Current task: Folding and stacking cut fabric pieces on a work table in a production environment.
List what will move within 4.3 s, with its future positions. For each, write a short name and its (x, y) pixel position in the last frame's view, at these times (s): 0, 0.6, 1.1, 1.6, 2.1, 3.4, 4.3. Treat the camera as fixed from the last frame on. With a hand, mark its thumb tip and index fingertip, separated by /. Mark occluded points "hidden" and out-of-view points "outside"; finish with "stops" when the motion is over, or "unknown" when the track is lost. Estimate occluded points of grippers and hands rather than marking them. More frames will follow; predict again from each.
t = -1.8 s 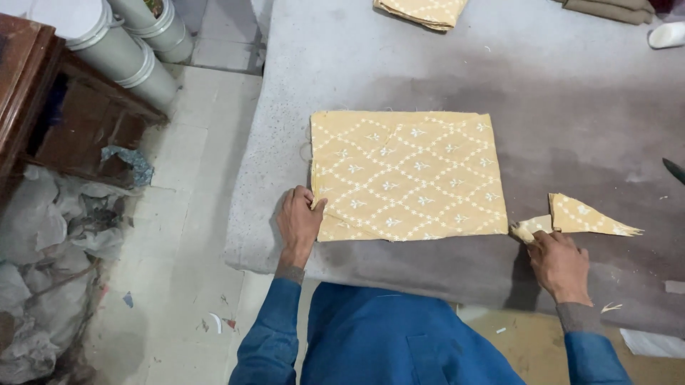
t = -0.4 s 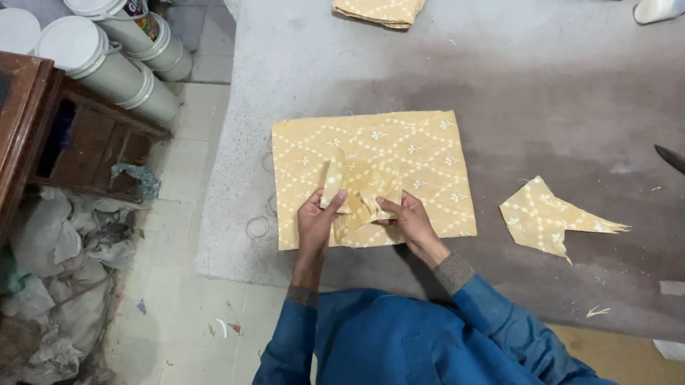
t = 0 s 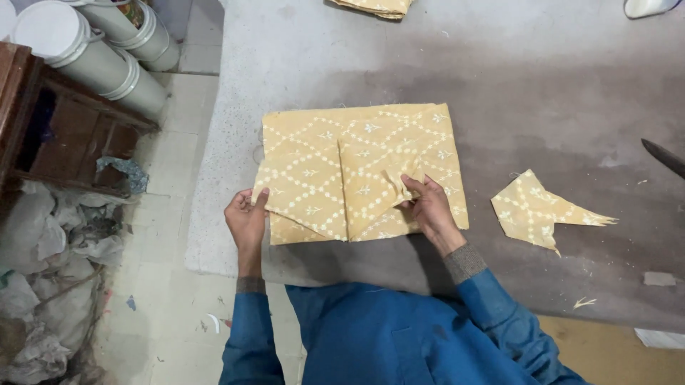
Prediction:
left hand: (267, 191)/(261, 193) (406, 214)/(384, 184) (360, 186)/(354, 188) (362, 201)/(343, 184) (390, 208)/(361, 173) (314, 180)/(299, 171) (292, 190)/(259, 181)
right hand: (404, 181)/(405, 176) (398, 180)/(405, 171) (395, 182)/(400, 177) (400, 179)/(405, 172) (410, 179)/(377, 178) (421, 181)/(431, 158) (360, 245)/(354, 214)

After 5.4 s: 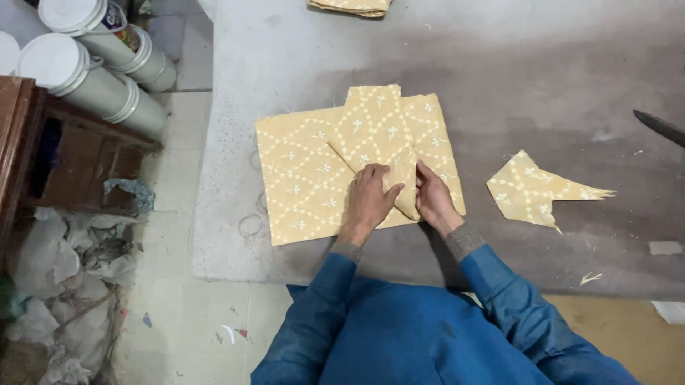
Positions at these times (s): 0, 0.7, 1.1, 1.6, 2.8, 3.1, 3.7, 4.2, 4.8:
yellow patterned garment panel: (359, 166) (364, 161) (360, 163) (360, 164) (357, 168) (380, 155) (394, 152) (391, 149) (423, 126)
folded yellow patterned fabric: (349, 6) (349, 6) (349, 6) (349, 6) (349, 6) (349, 6) (349, 6) (349, 6) outside
left hand: (400, 188)/(388, 169) (391, 172)/(394, 170) (382, 184)/(389, 174) (357, 200)/(350, 205) (299, 199)/(277, 203) (283, 192)/(272, 193) (256, 201)/(242, 198) (252, 188)/(214, 164) (342, 137)/(312, 110)
right hand: (416, 159)/(405, 164) (407, 169)/(406, 174) (407, 181)/(415, 168) (407, 179)/(415, 172) (379, 154)/(392, 147) (470, 81)/(476, 75) (529, 111)/(543, 115) (543, 109)/(577, 113) outside/(377, 5)

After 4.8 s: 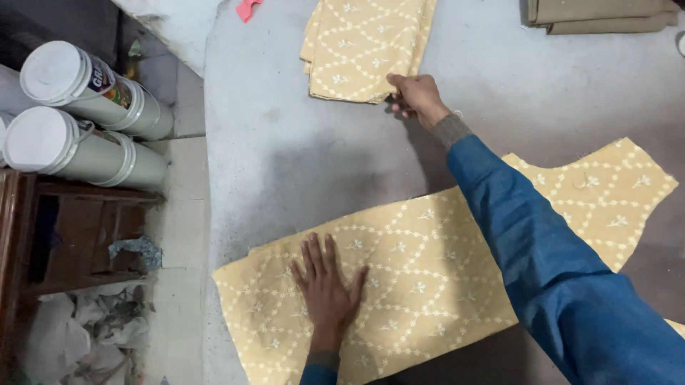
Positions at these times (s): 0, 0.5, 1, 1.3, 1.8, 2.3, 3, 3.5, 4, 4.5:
yellow patterned garment panel: (439, 267) (439, 267) (439, 267) (439, 267) (439, 267) (439, 267) (439, 267) (439, 267) (439, 267) (486, 265)
pointed yellow fabric scrap: (676, 328) (676, 328) (676, 328) (676, 328) (676, 328) (676, 328) (676, 328) (676, 328) (676, 328) (657, 328)
folded yellow patterned fabric: (366, 48) (336, 222) (349, 225) (364, 258) (376, 292) stops
yellow patterned garment panel: hidden (368, 43) (368, 43) (368, 43) (368, 43) (344, 16) (350, 298) (336, 302) stops
left hand: (367, 266)/(328, 234) (334, 280)/(317, 249) (345, 301)/(327, 278) (358, 343)/(348, 322) (333, 302)/(305, 292) (324, 307)/(303, 303) (289, 318)/(294, 306) (319, 351)/(298, 330) (287, 357)/(234, 353) (318, 377)/(271, 372)
right hand: (389, 78)/(394, 89) (391, 285)/(394, 288) (409, 342)/(429, 351) (429, 345)/(441, 365) (434, 87)/(421, 77) (361, 4)/(360, 10) (399, 339)/(400, 307) (380, 339)/(400, 298) (498, 315)/(505, 313) (617, 324)/(627, 297)

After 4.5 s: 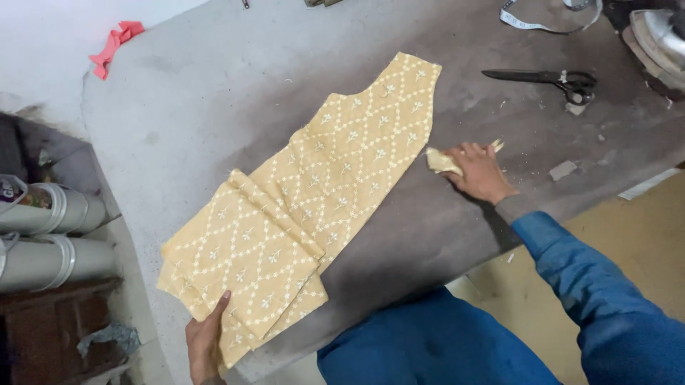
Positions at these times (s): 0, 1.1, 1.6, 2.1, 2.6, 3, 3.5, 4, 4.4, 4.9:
yellow patterned garment panel: (337, 171) (328, 187) (265, 236) (260, 248) (274, 223) (335, 205) (325, 235) outside outside outside
pointed yellow fabric scrap: (455, 159) (531, 119) (531, 119) (531, 119) (531, 119) (531, 119) (531, 119) hidden hidden hidden
folded yellow patterned fabric: (306, 298) (306, 298) (307, 302) (307, 306) (342, 282) hidden hidden hidden hidden hidden
left hand: (228, 292)/(203, 316) (235, 293)/(226, 295) (159, 317)/(206, 288) (235, 291)/(224, 293) (261, 262)/(236, 258) (317, 198)/(321, 210) (343, 238)/(316, 257) outside outside outside
right hand: (443, 173)/(443, 153) (419, 110)/(418, 101) (245, 309)/(226, 289) (294, 219)/(318, 191) (309, 184)/(315, 172) (342, 231)/(335, 214) (348, 231)/(346, 188) outside outside outside

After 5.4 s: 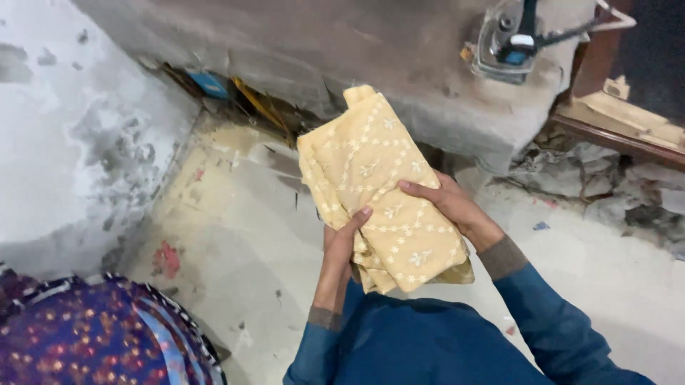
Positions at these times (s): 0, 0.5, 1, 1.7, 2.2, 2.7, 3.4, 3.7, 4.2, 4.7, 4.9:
yellow patterned garment panel: (382, 192) outside outside outside outside outside outside outside outside stops
left hand: (377, 191)/(348, 194) outside/(294, 14) outside outside outside outside outside outside outside outside outside
right hand: (385, 184)/(398, 185) outside/(345, 2) outside outside outside outside outside outside outside outside outside

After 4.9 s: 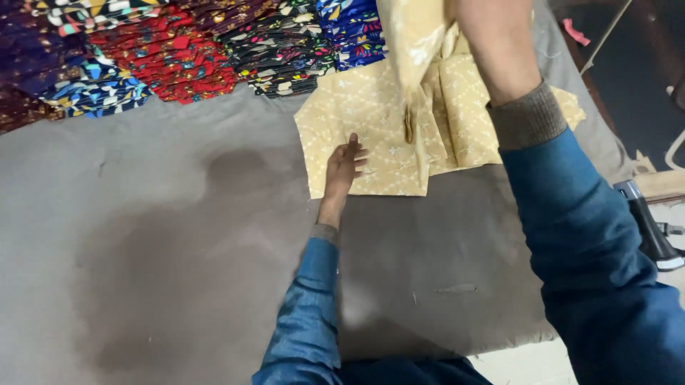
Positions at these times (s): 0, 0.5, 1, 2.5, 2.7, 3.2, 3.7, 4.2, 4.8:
yellow patterned garment panel: (466, 118) (466, 118) (466, 118) (466, 118) (466, 118) (466, 118) (468, 112) (395, 107) (450, 93)
folded yellow patterned fabric: (394, 185) (394, 185) (394, 185) (394, 185) (394, 185) (394, 185) (395, 187) (391, 182) (463, 166)
yellow patterned garment panel: (420, 43) (293, 186) (302, 271) (285, 296) (292, 294) (299, 290) (336, 260) stops
left hand: (354, 135)/(361, 146) (253, 212)/(267, 205) (210, 281)/(223, 281) (95, 280)/(101, 286) (116, 300)/(120, 298) (235, 218)/(225, 210) (336, 149)/(318, 140) (321, 125)/(323, 141) (403, 123)/(398, 108)
right hand: (456, 2)/(472, 10) (431, 120)/(458, 93) (324, 320)/(334, 300) (500, 240)/(499, 224) (487, 252)/(491, 250) (478, 239)/(499, 231) (520, 121)/(515, 140) (426, 108)/(431, 100) (517, 70)/(527, 67)

